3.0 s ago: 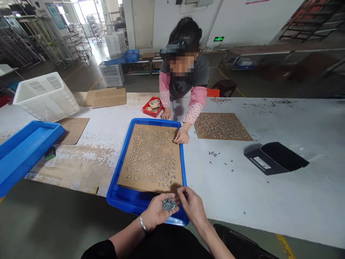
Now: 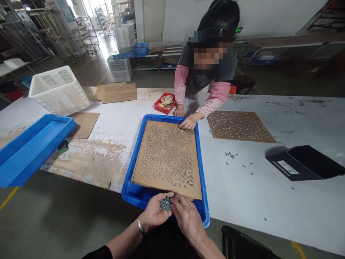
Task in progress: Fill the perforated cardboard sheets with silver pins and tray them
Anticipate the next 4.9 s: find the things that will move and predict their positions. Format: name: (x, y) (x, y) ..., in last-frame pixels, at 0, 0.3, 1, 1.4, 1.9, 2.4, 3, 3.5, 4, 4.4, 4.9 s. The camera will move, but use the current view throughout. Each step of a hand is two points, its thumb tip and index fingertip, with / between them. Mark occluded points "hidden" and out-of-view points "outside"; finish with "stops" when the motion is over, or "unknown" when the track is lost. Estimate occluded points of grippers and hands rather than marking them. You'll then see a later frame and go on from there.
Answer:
handful of silver pins: (165, 205) (176, 209) (175, 204) (175, 203) (177, 204) (169, 204) (157, 202) (160, 204) (159, 210) (142, 196) (140, 192)
left hand: (169, 195)/(171, 193) (177, 198)/(183, 199) (174, 193)/(179, 194) (176, 194)/(180, 194) (178, 194)/(182, 193) (170, 192)/(173, 193) (156, 191)/(161, 190) (159, 191)/(164, 192) (163, 198)/(162, 199) (149, 190)/(148, 190) (147, 186)/(146, 186)
right hand: (174, 204)/(170, 199) (185, 208)/(179, 201) (191, 189)/(189, 187) (193, 190)/(190, 187) (185, 203)/(181, 201) (178, 202)/(173, 201) (169, 184)/(167, 184) (165, 198)/(161, 197) (165, 203)/(162, 206) (164, 186)/(164, 187) (169, 175)/(169, 176)

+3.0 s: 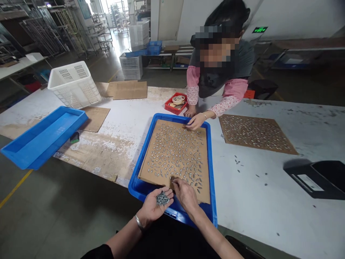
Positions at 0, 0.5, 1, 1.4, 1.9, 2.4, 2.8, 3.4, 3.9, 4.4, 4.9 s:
handful of silver pins: (162, 199) (165, 202) (164, 207) (148, 191) (146, 187) (150, 191) (147, 187) (146, 189) (146, 188) (144, 188) (146, 184)
left hand: (163, 188)/(167, 188) (165, 189)/(170, 191) (169, 196)/(168, 197) (156, 186)/(155, 186) (154, 182)/(153, 182) (160, 188)/(155, 188) (155, 180)/(152, 182) (155, 176)/(156, 187) (155, 177)/(155, 186) (154, 177)/(155, 186) (155, 178)/(151, 181)
right hand: (175, 183)/(173, 183) (171, 196)/(167, 195) (172, 201)/(168, 203) (171, 184)/(171, 185) (176, 174)/(176, 175) (159, 190)/(156, 192) (166, 180)/(165, 184) (156, 187)/(154, 183) (154, 187)/(151, 185) (154, 185)/(152, 189) (159, 180)/(157, 181)

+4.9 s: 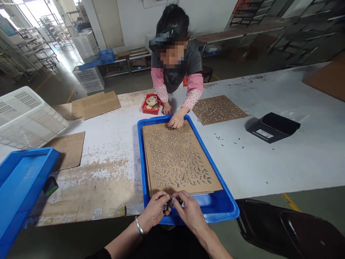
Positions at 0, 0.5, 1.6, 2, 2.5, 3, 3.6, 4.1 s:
left hand: (171, 196)/(168, 199) (167, 194)/(164, 198) (169, 191)/(173, 199) (171, 192)/(175, 203) (170, 198)/(168, 204) (162, 191)/(168, 193) (166, 196)/(169, 196) (172, 201)/(170, 201)
right hand: (175, 195)/(173, 197) (176, 179)/(175, 181) (177, 193)/(176, 192) (174, 205)/(170, 207) (172, 200)/(172, 204) (176, 187)/(178, 190) (169, 208)/(165, 205) (173, 198)/(171, 198)

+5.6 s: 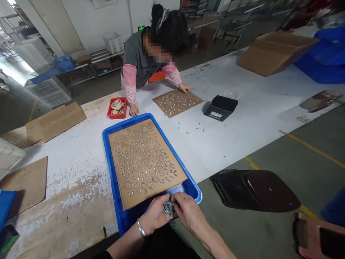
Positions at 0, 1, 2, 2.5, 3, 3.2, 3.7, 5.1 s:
handful of silver pins: (168, 208) (165, 200) (144, 210) (144, 211) (146, 210) (147, 210) (148, 209) (141, 217)
left hand: (170, 193)/(172, 199) (163, 187)/(170, 189) (144, 196)/(146, 199) (143, 196)/(146, 200) (143, 195)/(149, 198) (144, 195)/(150, 198) (141, 191)/(152, 197) (134, 195)/(146, 204)
right hand: (176, 202)/(173, 205) (175, 166)/(173, 166) (147, 190)/(150, 194) (155, 162)/(156, 162) (155, 155)/(156, 156) (155, 156)/(155, 156) (152, 193)/(148, 195) (148, 203)/(144, 206)

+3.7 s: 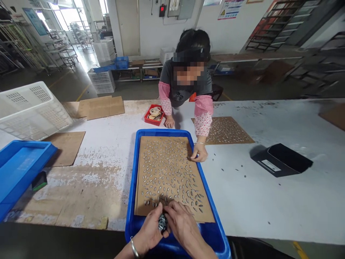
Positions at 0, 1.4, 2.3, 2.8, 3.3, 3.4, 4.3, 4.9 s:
handful of silver pins: (162, 223) (153, 227) (133, 232) (133, 226) (143, 241) (146, 243) (154, 232) (131, 231)
left hand: (162, 202)/(169, 213) (153, 201)/(160, 216) (141, 214)/(142, 222) (140, 213)/(142, 218) (153, 219)/(152, 235) (157, 221)/(156, 236) (161, 222)/(162, 221) (139, 220)/(138, 219)
right hand: (170, 209)/(164, 209) (162, 216)/(156, 217) (140, 221)/(139, 223) (154, 207)/(153, 205) (152, 235)/(147, 233) (155, 233)/(152, 234) (181, 198)/(179, 199) (149, 205)/(149, 208)

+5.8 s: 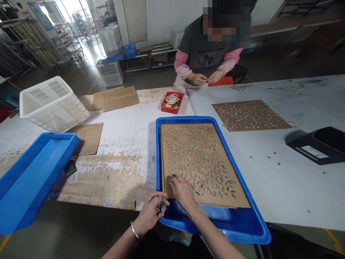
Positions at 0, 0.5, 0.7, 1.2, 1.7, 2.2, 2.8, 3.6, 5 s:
handful of silver pins: (159, 207) (168, 202) (176, 197) (204, 189) (213, 181) (195, 174) (192, 161) (180, 155) (170, 149)
left hand: (163, 197)/(164, 196) (175, 192)/(172, 191) (185, 190)/(181, 188) (216, 183)/(204, 182) (221, 175)/(212, 173) (201, 164)/(194, 168) (197, 149)/(192, 153) (184, 144)/(180, 148) (173, 138)/(170, 143)
right hand: (173, 181)/(172, 184) (178, 195)/(173, 192) (187, 190)/(182, 189) (215, 181)/(213, 185) (218, 157)/(215, 158) (208, 149)/(205, 149) (196, 147)/(198, 153) (186, 140)/(186, 143) (178, 131)/(176, 132)

